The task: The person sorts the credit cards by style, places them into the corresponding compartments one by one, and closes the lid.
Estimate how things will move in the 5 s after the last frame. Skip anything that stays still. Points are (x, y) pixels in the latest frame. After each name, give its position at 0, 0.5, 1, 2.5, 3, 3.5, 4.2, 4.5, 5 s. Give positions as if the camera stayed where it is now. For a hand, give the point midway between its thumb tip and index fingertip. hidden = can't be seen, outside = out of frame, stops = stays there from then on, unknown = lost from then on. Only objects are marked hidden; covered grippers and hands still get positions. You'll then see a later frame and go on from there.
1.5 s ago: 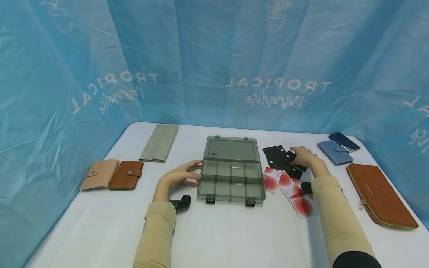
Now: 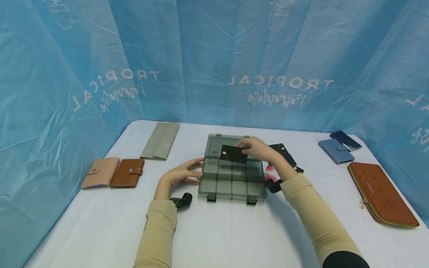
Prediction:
black credit card: (234, 154) (219, 169) stops
black credit card: (285, 155) (285, 155) (285, 155) (278, 157) (280, 158) (276, 154) (250, 160) (246, 169) (246, 170)
right hand: (234, 149) (222, 163) (218, 166) (275, 157) (277, 157) (276, 150) (251, 155) (246, 164) (246, 166)

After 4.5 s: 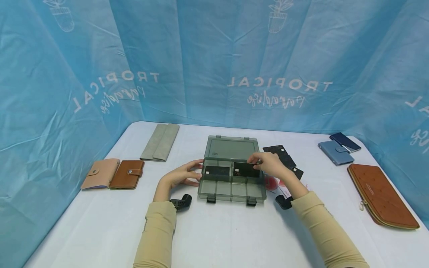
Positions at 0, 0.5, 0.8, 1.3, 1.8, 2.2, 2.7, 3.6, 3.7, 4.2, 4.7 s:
black VIP credit card: (286, 162) (286, 162) (286, 162) (284, 162) (282, 161) (280, 163) (281, 162) (232, 158) (227, 159) (218, 169) (217, 171)
right hand: (246, 165) (246, 167) (247, 168) (259, 159) (279, 160) (281, 163) (282, 159) (237, 151) (232, 153) (223, 164) (222, 167)

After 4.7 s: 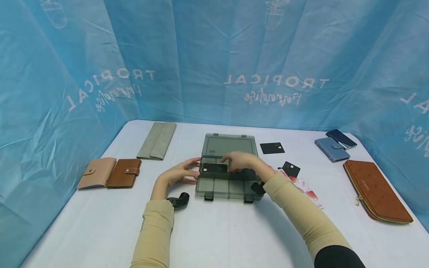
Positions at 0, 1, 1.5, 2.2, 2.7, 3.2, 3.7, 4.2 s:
black credit card: (272, 148) (268, 148) (271, 148) (271, 138) (261, 141) (245, 160) (243, 169) (243, 171)
right hand: (220, 165) (265, 143) (273, 148) (269, 137) (259, 132) (247, 154) (243, 166) (260, 160)

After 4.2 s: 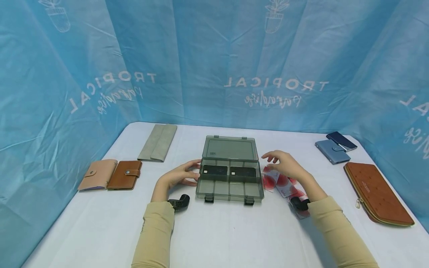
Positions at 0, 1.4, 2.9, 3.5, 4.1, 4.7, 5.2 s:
black credit card: hidden (294, 162) (256, 153) (223, 161) (215, 168) stops
right hand: (260, 162) (292, 159) (254, 153) (226, 156) (218, 165) (219, 166) (237, 157)

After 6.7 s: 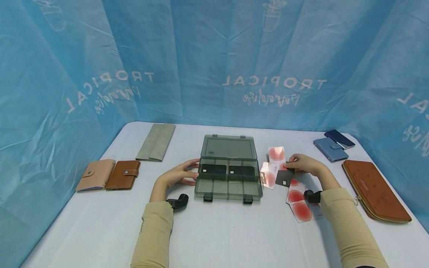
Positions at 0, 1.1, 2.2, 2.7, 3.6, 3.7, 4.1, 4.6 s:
black credit card: (285, 176) (275, 147) (242, 170) stops
red and white card: (276, 156) (264, 156) (264, 156) (264, 156) (274, 163) (274, 163) (281, 148) (255, 151)
right hand: (281, 165) (276, 140) (243, 166) (259, 155) (268, 164) (268, 165) (281, 142) (259, 147)

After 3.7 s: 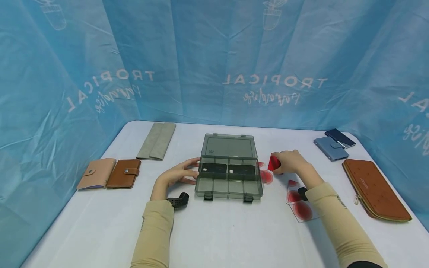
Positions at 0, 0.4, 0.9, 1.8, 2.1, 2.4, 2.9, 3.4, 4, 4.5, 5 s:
red and white card: (274, 162) (281, 148) (255, 150) (212, 185) stops
red and white card: (266, 173) (266, 173) (266, 173) (266, 173) (266, 173) (266, 173) (266, 173) (266, 173) (273, 170) (273, 169) (275, 158)
right hand: (268, 164) (281, 141) (259, 146) (200, 175) (201, 178) (201, 180) (207, 178) (259, 162) (269, 166) (274, 174) (277, 157)

